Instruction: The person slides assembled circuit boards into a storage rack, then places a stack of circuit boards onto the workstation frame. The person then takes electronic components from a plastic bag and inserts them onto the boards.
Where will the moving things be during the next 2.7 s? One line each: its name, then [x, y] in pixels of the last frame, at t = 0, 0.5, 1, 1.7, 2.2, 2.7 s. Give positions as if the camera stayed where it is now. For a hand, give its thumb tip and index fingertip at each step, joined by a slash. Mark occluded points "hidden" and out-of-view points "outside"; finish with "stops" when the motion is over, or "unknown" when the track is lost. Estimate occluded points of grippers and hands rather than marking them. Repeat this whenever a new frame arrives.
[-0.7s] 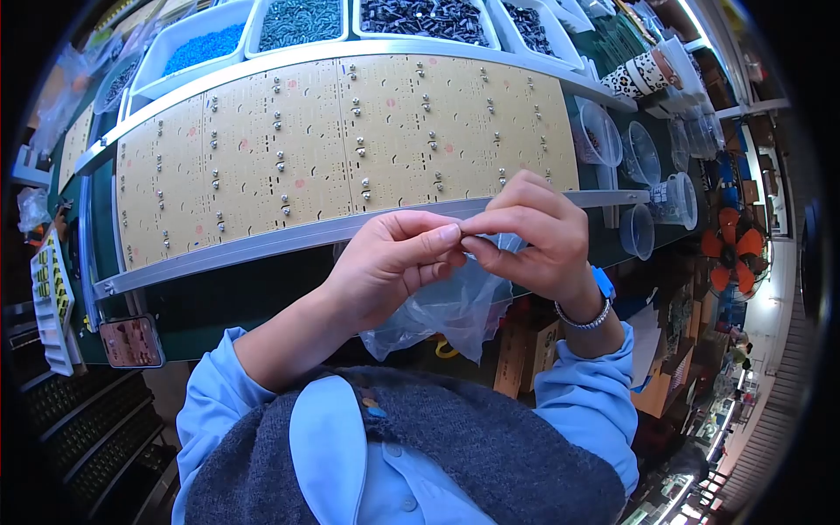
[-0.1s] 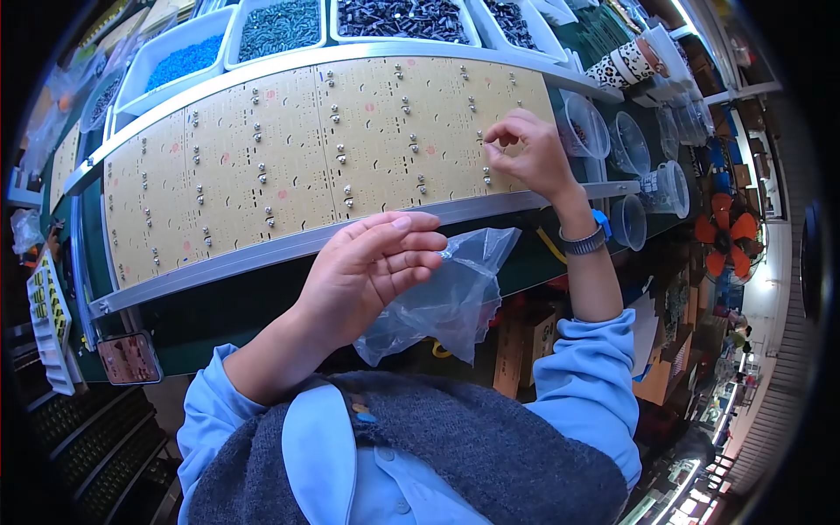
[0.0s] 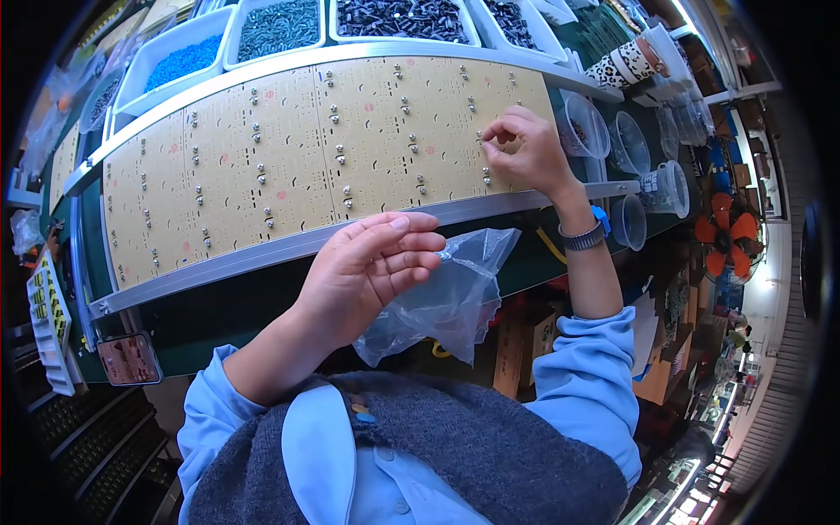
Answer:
clear plastic bag of components: [440, 299] [440, 299] [440, 299] [408, 298] stops
left hand: [393, 216]/[428, 221] [383, 210]/[427, 219] [440, 261]/[503, 260] [374, 324]/[353, 269] [363, 319]/[347, 271] [365, 319]/[352, 270]
right hand: [492, 144]/[493, 139] [498, 148]/[503, 137] [466, 327]/[468, 309] [465, 291]/[465, 281] [498, 208]/[504, 199] [506, 195]/[512, 187]

